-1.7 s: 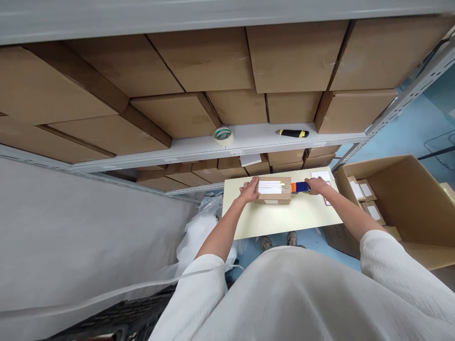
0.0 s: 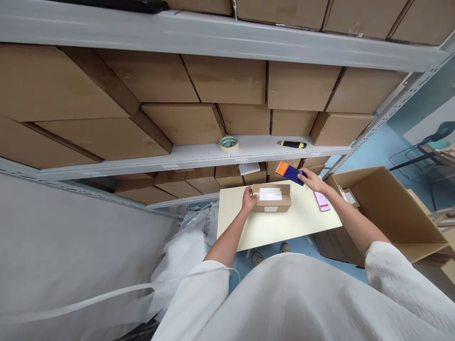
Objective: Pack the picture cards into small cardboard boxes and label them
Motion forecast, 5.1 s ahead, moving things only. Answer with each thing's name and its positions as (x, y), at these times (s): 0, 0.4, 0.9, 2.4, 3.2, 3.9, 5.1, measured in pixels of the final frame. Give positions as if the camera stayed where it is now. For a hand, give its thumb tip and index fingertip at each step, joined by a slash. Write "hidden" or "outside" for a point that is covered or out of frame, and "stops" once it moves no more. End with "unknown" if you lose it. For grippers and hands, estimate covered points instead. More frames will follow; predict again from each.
orange and blue tape dispenser: (290, 172) (261, 148) (259, 142) stops
left hand: (256, 193)/(251, 185) (257, 195)/(252, 185) (257, 202)/(260, 192) (288, 194)/(291, 190) (311, 192)/(314, 188) (313, 191)/(315, 187) (315, 183)/(314, 179)
right hand: (298, 174)/(296, 174) (267, 150)/(267, 146) (263, 148)/(263, 138) (300, 195)/(296, 193) (323, 187)/(319, 185) (320, 187)/(318, 185) (319, 180)/(314, 176)

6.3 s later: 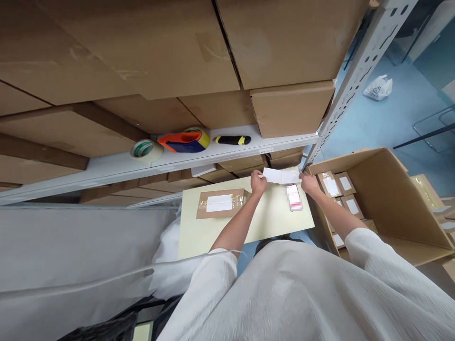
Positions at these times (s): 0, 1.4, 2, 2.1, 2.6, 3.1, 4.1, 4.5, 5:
small cardboard box: (223, 204) (223, 204) (223, 204) (223, 204) (225, 208) (223, 208) (225, 207) (226, 206) (250, 203)
white adhesive label: (274, 176) (229, 193) (218, 204) (219, 204) (220, 205) (219, 207) (222, 206) (222, 207) (248, 205)
left hand: (262, 179)/(261, 176) (207, 196)/(207, 191) (205, 208)/(204, 209) (207, 208)/(205, 210) (209, 209)/(207, 212) (208, 210)/(208, 207) (217, 217)/(210, 199) (220, 224)/(209, 202) (244, 223)/(232, 196)
right hand: (306, 182)/(300, 179) (235, 193)/(240, 190) (230, 203)/(232, 194) (231, 203)/(233, 193) (234, 203)/(234, 194) (233, 204)/(232, 198) (224, 212)/(239, 197) (228, 219)/(240, 200) (254, 220)/(268, 201)

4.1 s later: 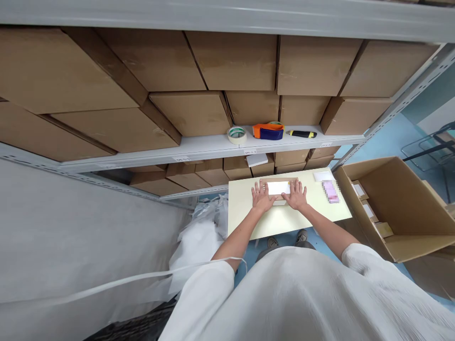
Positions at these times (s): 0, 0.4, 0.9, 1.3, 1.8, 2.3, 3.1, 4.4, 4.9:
small cardboard box: (279, 190) (279, 190) (306, 184) (356, 189) (405, 205) (401, 200) (377, 193) (356, 183) (356, 184)
white adhesive label: (279, 188) (280, 189) (308, 184) (358, 189) (408, 205) (405, 198) (379, 189) (358, 181) (358, 183)
left hand: (276, 196)/(267, 183) (278, 203)/(268, 184) (305, 198)/(296, 175) (354, 203)/(347, 177) (394, 211)/(401, 190) (389, 197)/(396, 186) unknown
right hand: (282, 193)/(291, 182) (285, 199)/(293, 184) (312, 198)/(322, 183) (360, 205)/(374, 192) (406, 220)/(427, 214) (415, 212)/(423, 210) (387, 199)/(391, 200) (355, 196)/(357, 193) (355, 194)/(361, 193)

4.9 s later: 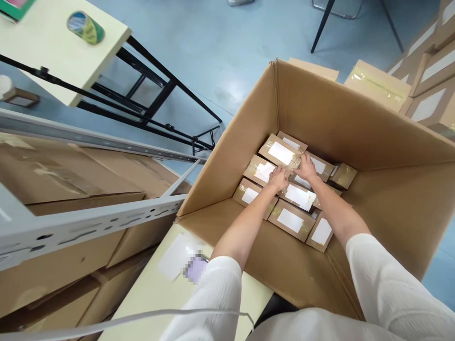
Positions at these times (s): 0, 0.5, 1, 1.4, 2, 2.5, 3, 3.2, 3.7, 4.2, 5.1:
small cardboard box: (282, 153) (292, 150) (288, 140) (277, 141) (283, 142) (283, 142) (283, 142) (283, 142) (283, 142) hidden hidden
white adhesive label: (281, 152) (292, 149) (288, 139) (277, 141) (282, 141) (282, 141) (282, 141) (282, 141) (282, 141) hidden hidden
left hand: (287, 179)/(288, 167) (294, 176)/(292, 161) (286, 163)/(281, 149) (275, 167)/(275, 154) (289, 174)/(289, 160) (302, 211)/(303, 186) outside/(216, 314) outside outside outside outside
right hand: (291, 169)/(298, 157) (299, 165)/(307, 158) (289, 157)/(297, 156) (275, 159)/(284, 150) (304, 167)/(307, 157) (326, 193)/(319, 181) (266, 303)/(255, 283) outside outside outside outside

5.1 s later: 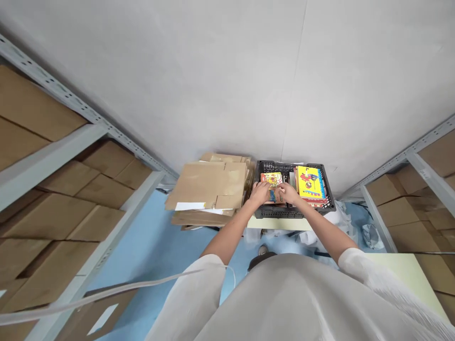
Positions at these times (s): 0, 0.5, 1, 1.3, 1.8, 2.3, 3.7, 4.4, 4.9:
colorful picture card pack: (272, 181) (272, 181) (272, 182) (272, 171) (299, 168) (369, 217) (395, 285) (395, 285) (398, 289)
left hand: (267, 191)/(273, 187) (268, 182)/(273, 180) (270, 182)/(273, 175) (264, 170)/(265, 169) (290, 170)/(290, 169) (356, 215)/(357, 213) (383, 276)/(389, 278) (387, 288)/(394, 290) (394, 295)/(398, 290)
right hand: (280, 191)/(275, 188) (276, 184)/(273, 177) (275, 184)/(274, 175) (278, 173)/(283, 162) (303, 175)/(307, 167) (374, 230)/(377, 221) (398, 298)/(401, 299) (399, 293)/(398, 294) (409, 296)/(401, 297)

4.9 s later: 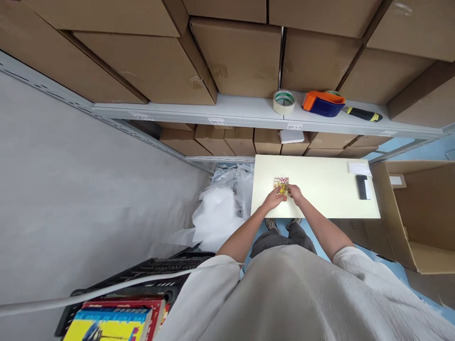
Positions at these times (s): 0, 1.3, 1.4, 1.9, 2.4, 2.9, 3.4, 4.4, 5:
colorful picture card pack: (282, 188) (282, 183) (278, 184) (268, 184) (266, 175) (262, 166) stops
black and yellow utility knife: (363, 114) (363, 114) (363, 114) (363, 114) (363, 114) (363, 114) (363, 114) (356, 112) (359, 176)
left hand: (285, 197)/(282, 186) (283, 188)/(282, 184) (278, 184)/(279, 183) (266, 199)/(269, 193) (264, 197)/(266, 183) (264, 189)/(264, 175) (264, 185)/(265, 173) (306, 195)/(306, 186) (324, 197)/(325, 190)
right hand: (286, 184)/(287, 187) (288, 183)/(287, 183) (284, 182)/(283, 183) (276, 199)/(272, 194) (274, 198)/(269, 186) (270, 190)/(265, 178) (272, 186)/(268, 175) (362, 121)/(360, 116) (362, 183)/(362, 180)

